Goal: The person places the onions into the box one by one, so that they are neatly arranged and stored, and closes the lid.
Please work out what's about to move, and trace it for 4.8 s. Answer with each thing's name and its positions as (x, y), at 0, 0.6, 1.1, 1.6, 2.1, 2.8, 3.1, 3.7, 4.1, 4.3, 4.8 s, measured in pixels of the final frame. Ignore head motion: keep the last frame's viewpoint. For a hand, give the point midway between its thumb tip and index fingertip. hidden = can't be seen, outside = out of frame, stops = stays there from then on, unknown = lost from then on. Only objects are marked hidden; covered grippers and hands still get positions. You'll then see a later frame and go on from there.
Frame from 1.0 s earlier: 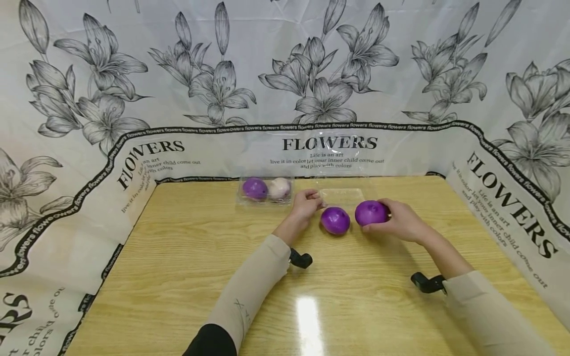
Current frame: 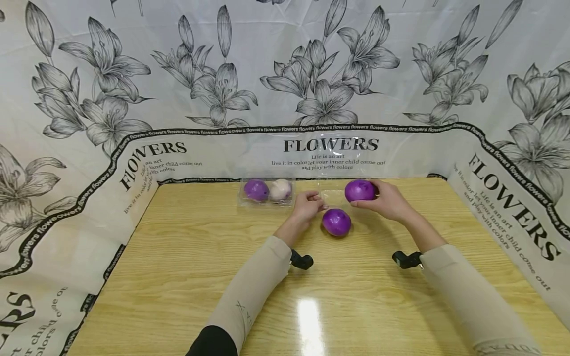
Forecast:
purple onion: (360, 192) (349, 191) (343, 191) (337, 192) stops
right hand: (365, 191) (355, 191) (349, 191) (343, 193) (340, 194) (342, 191) (347, 185) (355, 195) (355, 208) (352, 213) (345, 221)

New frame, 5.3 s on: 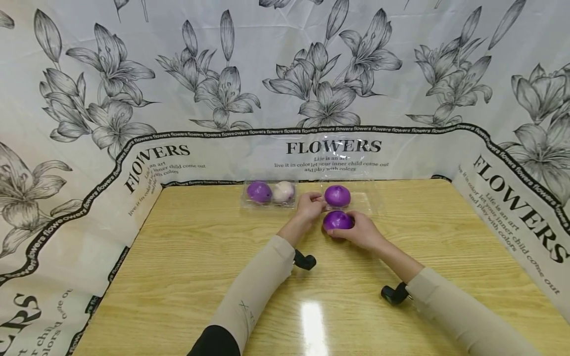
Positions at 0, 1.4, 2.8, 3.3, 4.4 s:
purple onion: (338, 223) (365, 197) stops
right hand: (345, 223) (372, 196) (370, 194) (368, 193) (381, 155)

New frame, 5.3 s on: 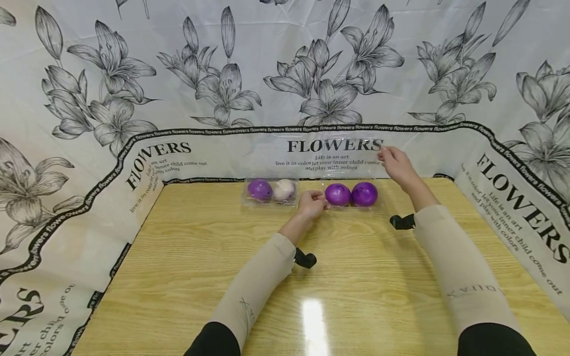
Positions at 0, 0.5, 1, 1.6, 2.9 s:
right hand: (390, 147) (394, 154) (395, 167) (390, 189) (391, 196)

